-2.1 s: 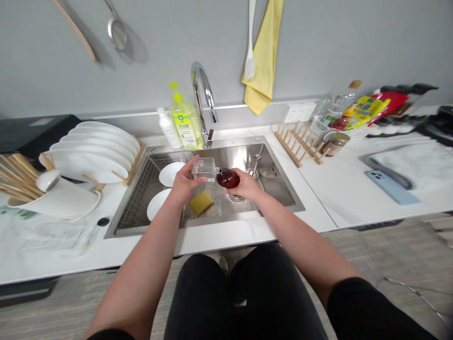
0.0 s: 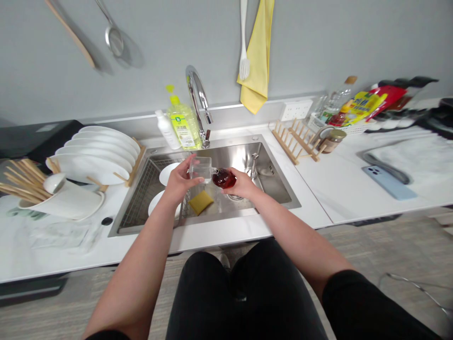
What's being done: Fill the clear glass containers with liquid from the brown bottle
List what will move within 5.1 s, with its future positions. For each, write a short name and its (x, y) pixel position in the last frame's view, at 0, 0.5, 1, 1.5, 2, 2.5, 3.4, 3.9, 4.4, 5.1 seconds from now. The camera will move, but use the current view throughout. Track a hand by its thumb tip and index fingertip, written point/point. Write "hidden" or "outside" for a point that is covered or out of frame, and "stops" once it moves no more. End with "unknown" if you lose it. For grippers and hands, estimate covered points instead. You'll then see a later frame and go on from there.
clear square bottle: (201, 168) (202, 167) (203, 167) (204, 165) (206, 163) (209, 161) (217, 159) (220, 156) (223, 154) (227, 153)
left hand: (204, 180)/(196, 156) (204, 179)/(196, 154) (207, 178)/(198, 151) (208, 177)/(199, 150) (210, 176)/(201, 147) (212, 174)/(204, 144) (219, 170)/(214, 139) (223, 168)/(219, 136) (224, 166)/(223, 134) (228, 166)/(228, 133)

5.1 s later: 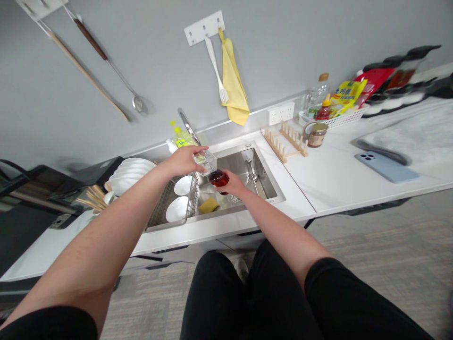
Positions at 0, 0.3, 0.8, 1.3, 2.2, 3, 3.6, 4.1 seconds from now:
clear square bottle: (207, 162) (207, 164) (207, 162) (208, 161) (198, 170) (178, 206) (186, 206) (185, 208)
brown bottle: (219, 178) (219, 178) (219, 179) (219, 179) (218, 181) (221, 187) (294, 179) (304, 176)
left hand: (207, 171)/(208, 148) (206, 171)/(205, 149) (206, 171)/(207, 148) (207, 171)/(210, 148) (201, 178)/(196, 159) (184, 213)/(174, 204) (191, 213)/(182, 202) (190, 216)/(182, 204)
right hand: (215, 190)/(217, 173) (215, 190)/(217, 173) (215, 190)/(217, 173) (215, 190)/(216, 172) (214, 193)/(215, 176) (214, 199)/(221, 183) (282, 188)/(292, 172) unknown

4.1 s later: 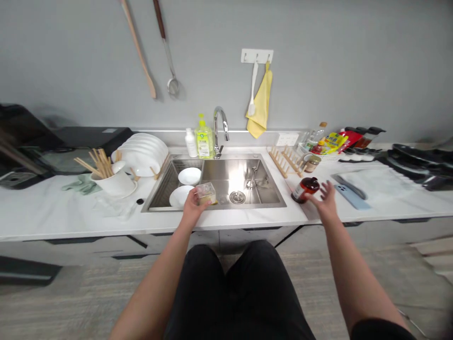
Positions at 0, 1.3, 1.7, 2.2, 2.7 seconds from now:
clear square bottle: (206, 195) (230, 211) (231, 239) (234, 269) (242, 283)
white pump dispenser top: (130, 212) (113, 221) (191, 252) (219, 292) (230, 295)
left hand: (212, 202)/(202, 191) (121, 220)/(114, 222) (190, 257)/(181, 248) (216, 296)/(219, 295) (238, 298)/(237, 288)

